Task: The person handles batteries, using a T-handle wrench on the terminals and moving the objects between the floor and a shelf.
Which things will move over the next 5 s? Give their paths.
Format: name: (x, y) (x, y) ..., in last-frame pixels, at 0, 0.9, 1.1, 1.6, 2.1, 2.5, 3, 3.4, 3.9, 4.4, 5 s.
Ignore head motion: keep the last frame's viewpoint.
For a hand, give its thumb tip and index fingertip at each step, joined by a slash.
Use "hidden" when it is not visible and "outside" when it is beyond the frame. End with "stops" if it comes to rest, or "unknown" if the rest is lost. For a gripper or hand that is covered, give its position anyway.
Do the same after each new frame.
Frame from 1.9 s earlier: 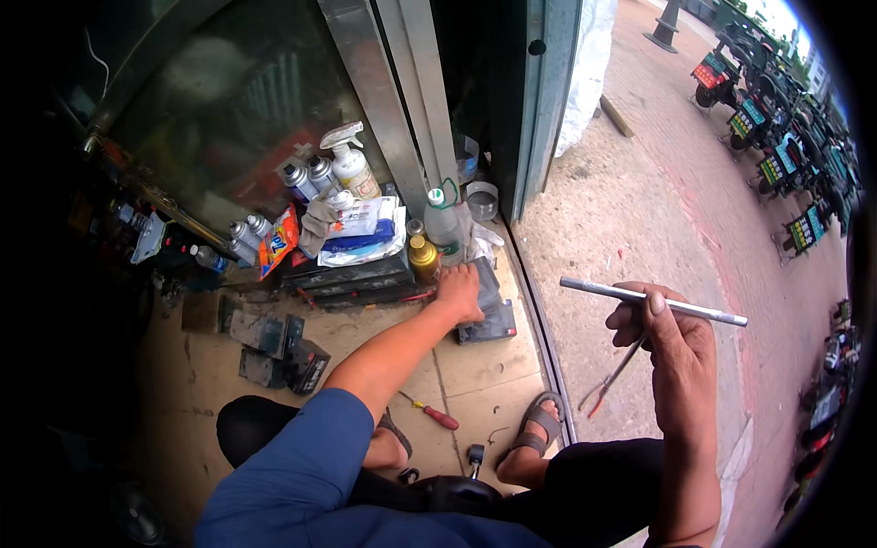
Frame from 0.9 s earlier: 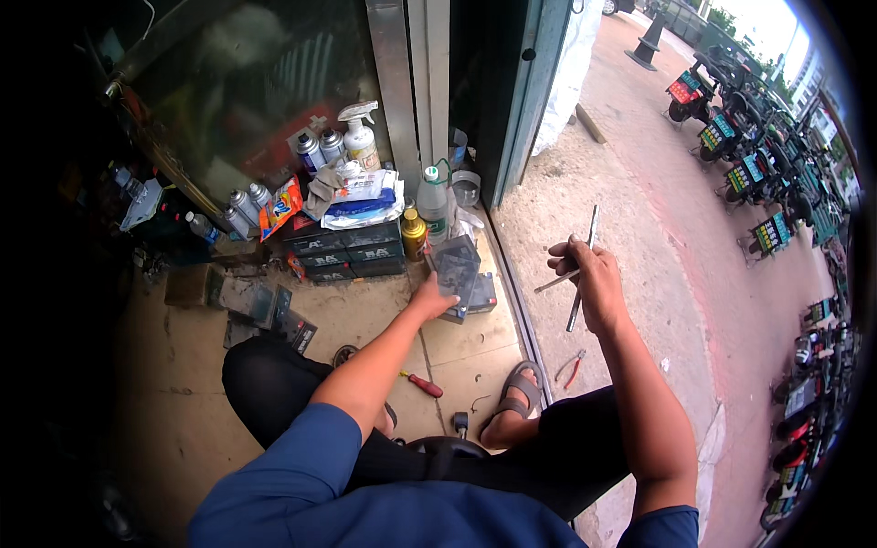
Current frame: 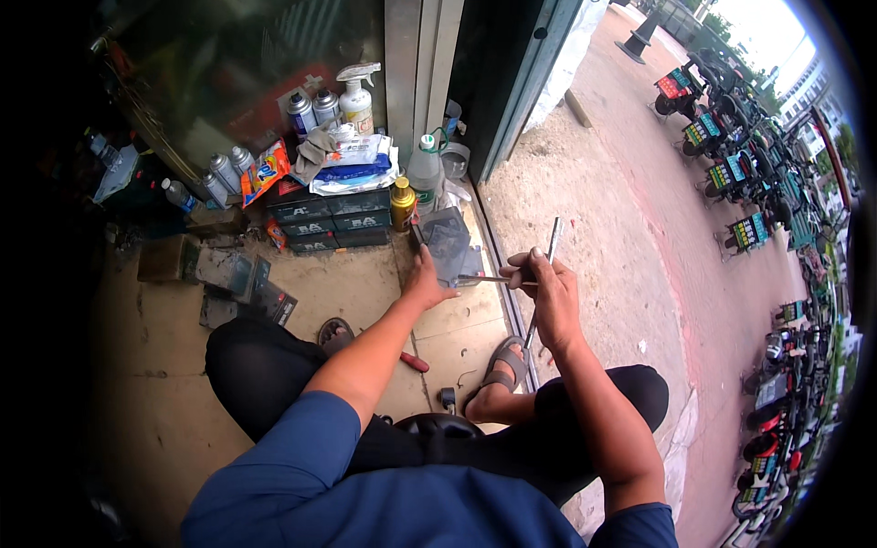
metal T-handle wrench: (534, 282) (530, 294) (532, 297) (535, 297) (542, 291) (509, 250) (500, 238) (505, 237) (506, 236) (501, 235) (483, 253)
right hand: (539, 251)/(513, 263) (533, 269)/(509, 281) (536, 275)/(513, 287) (542, 275)/(520, 289) (552, 265)/(530, 277) (503, 222)/(495, 232) (492, 220)/(497, 231) (496, 218)/(503, 232) (498, 226)/(503, 232) (490, 215)/(502, 210) (457, 247)/(440, 215)

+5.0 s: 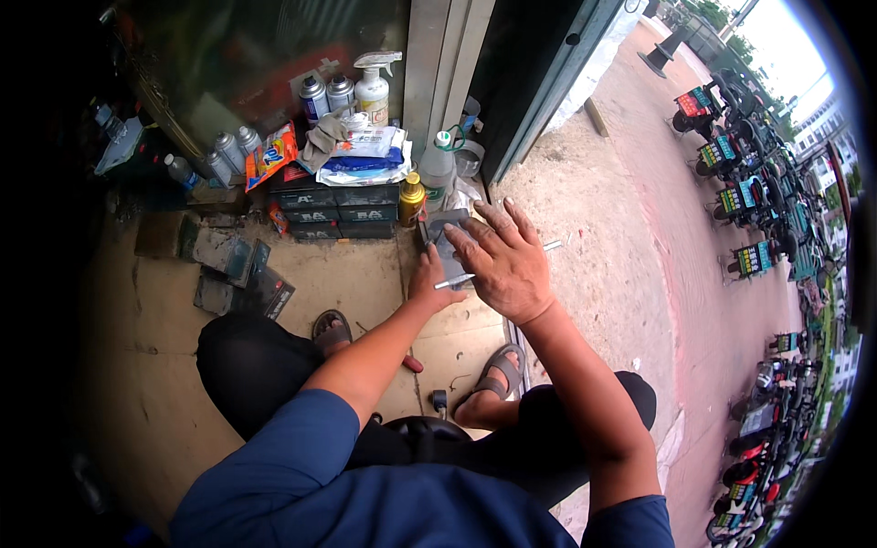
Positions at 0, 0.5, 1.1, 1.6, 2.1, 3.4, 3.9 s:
metal T-handle wrench: (493, 266) (487, 246) (492, 248) (493, 244) (497, 250) (694, 245) (644, 272)
left hand: (464, 294)/(430, 243) (470, 273)/(467, 272) (480, 271)/(480, 263) (474, 268)/(473, 266) (461, 288)/(462, 269) (460, 329)/(465, 327) (444, 280)/(450, 276)
right hand: (467, 257)/(452, 222) (472, 253)/(484, 229) (481, 254)/(487, 243) (481, 255)/(488, 250) (481, 252)/(487, 247) (724, 227)/(706, 212) (677, 225)/(657, 252)

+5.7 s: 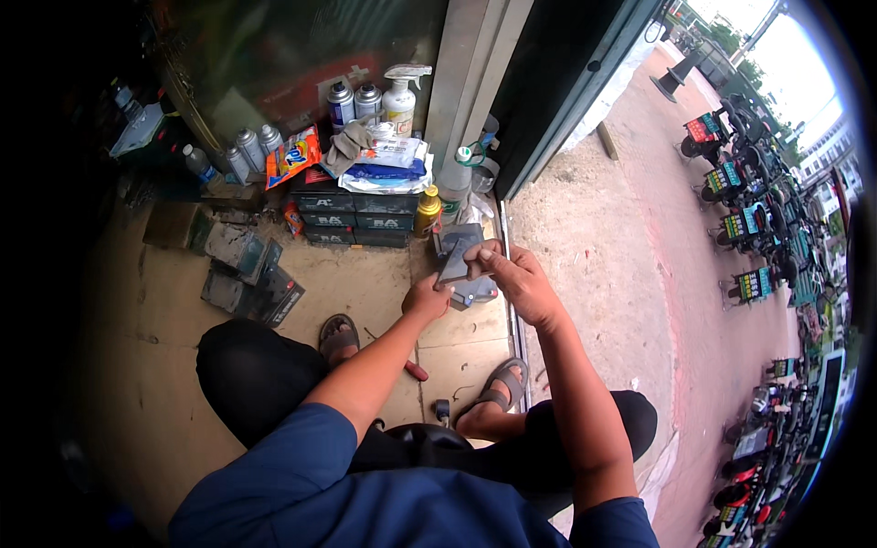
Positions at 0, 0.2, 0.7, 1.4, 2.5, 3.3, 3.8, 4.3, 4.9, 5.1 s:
metal T-handle wrench: (486, 267) (511, 253) (455, 253) (445, 236) (483, 241) (476, 234) (460, 222) (456, 224) (471, 225) (464, 222)
left hand: (452, 288)/(443, 286) (449, 290)/(437, 290) (469, 307)/(428, 274) (453, 292)/(430, 282) (432, 306)/(431, 267) (450, 266)/(449, 263) (446, 262)/(439, 257) (449, 264)/(445, 246) (450, 265)/(443, 262) (445, 261)/(439, 255)
right hand: (487, 251)/(470, 257) (516, 221)/(499, 218) (449, 239)/(461, 227) (441, 224)/(442, 220) (460, 250)/(466, 246) (461, 240)/(468, 229) (451, 238)/(455, 229) stops

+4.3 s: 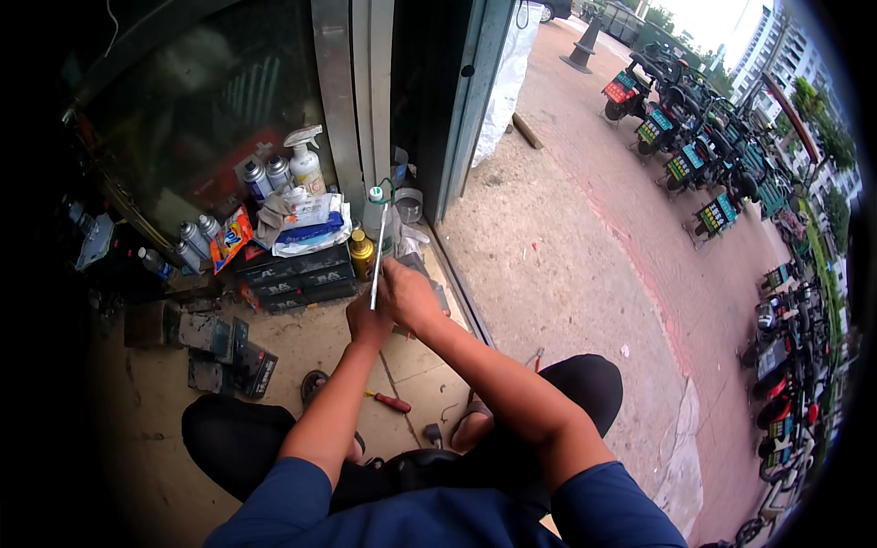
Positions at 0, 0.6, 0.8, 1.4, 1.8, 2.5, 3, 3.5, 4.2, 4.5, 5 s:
metal T-handle wrench: (378, 260) (392, 258) (385, 257) (400, 253) (410, 250) (414, 246) (472, 219) (522, 223) (574, 249) (567, 255) (590, 259)
short red wire: hidden hidden hidden (403, 321) (402, 321) (402, 320) (403, 313) (394, 304) (392, 304) (420, 318) (463, 338)
left hand: (392, 298)/(383, 283) (393, 298)/(386, 298) (387, 296)/(382, 293) (393, 313)/(384, 310) (390, 315)/(382, 312) (391, 315)/(384, 309) (388, 310)/(383, 308) (376, 293)/(377, 291) (378, 262)/(383, 262) (408, 293)/(409, 288) (392, 278)/(399, 271)
right hand: (377, 276)/(384, 271) (380, 275)/(380, 264) (379, 272)/(381, 268) (390, 267)/(393, 263) (398, 260)/(406, 258) (404, 256)/(404, 250) (472, 200)/(460, 192) (536, 211)/(515, 193) (592, 213)/(572, 218) (579, 219)/(559, 224) (605, 221)/(583, 223)

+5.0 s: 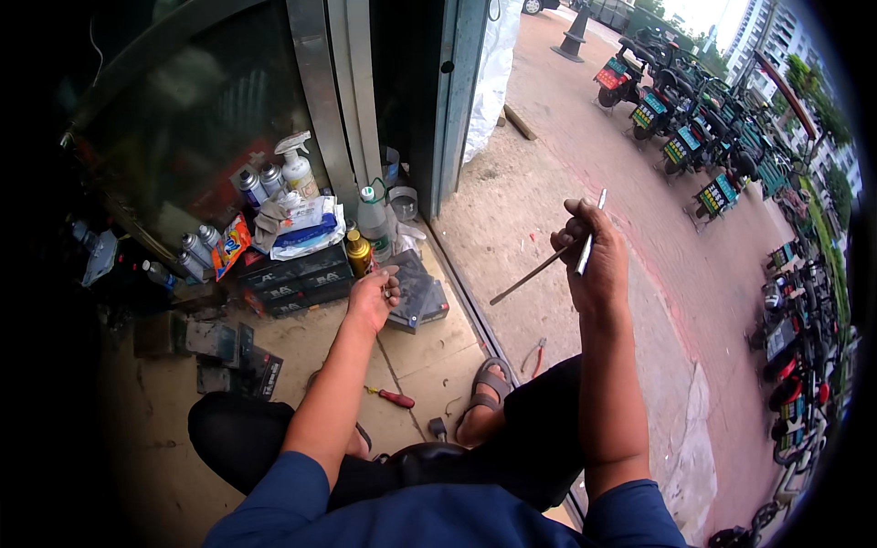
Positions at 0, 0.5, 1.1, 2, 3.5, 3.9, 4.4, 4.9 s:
metal T-handle wrench: (575, 242) (632, 242) (616, 242) (604, 225) (519, 242) (538, 263) (513, 261) (533, 258)
short red wire: (463, 332) (502, 347) (502, 347) (490, 325) hidden hidden hidden hidden
left hand: (387, 275)/(394, 268) (442, 339)/(450, 331) (483, 356)/(477, 351) (492, 329)/(493, 327) (102, 374)/(109, 380) (244, 325)/(245, 315) (384, 306)/(369, 274) (431, 316)/(389, 280)
right hand: (587, 203)/(566, 207) (654, 204)/(631, 203) (643, 211)/(614, 208) (634, 194)/(597, 210) (519, 211)/(518, 197) (540, 210)/(530, 216) (513, 233)/(493, 232) (535, 230)/(514, 231)

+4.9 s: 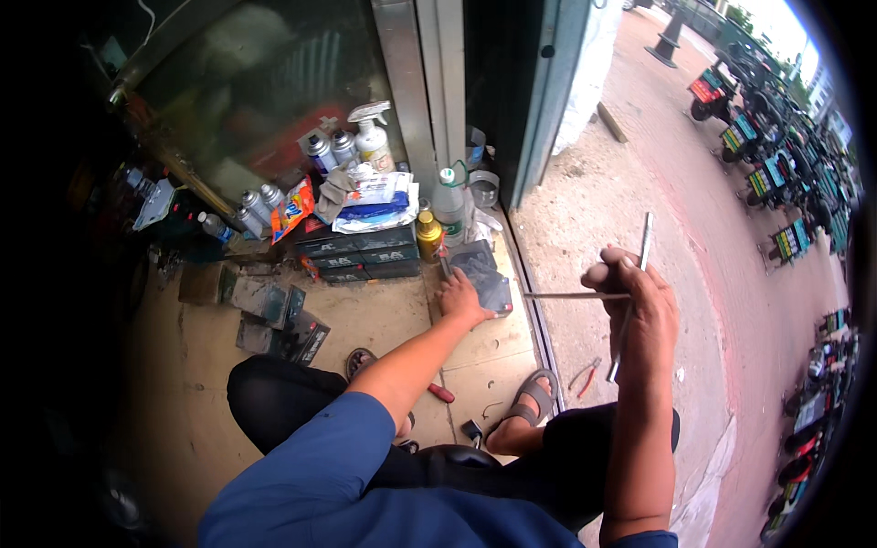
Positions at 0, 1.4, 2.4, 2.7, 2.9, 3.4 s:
metal T-handle wrench: (619, 296) (600, 269) (600, 291) (587, 291) (575, 301) (527, 361)
dusty black battery: (476, 278) (289, 352) (291, 334) stops
left hand: (493, 314)/(455, 268) (289, 340)/(286, 349) (294, 361)/(265, 325) (285, 351)/(266, 330) (287, 344)/(271, 335) (290, 344)/(275, 331)
right hand: (628, 265)/(605, 259) (612, 231)/(595, 231) (610, 256)/(591, 257) (592, 258)/(573, 264) (579, 267)/(565, 274) (524, 350)/(520, 357)

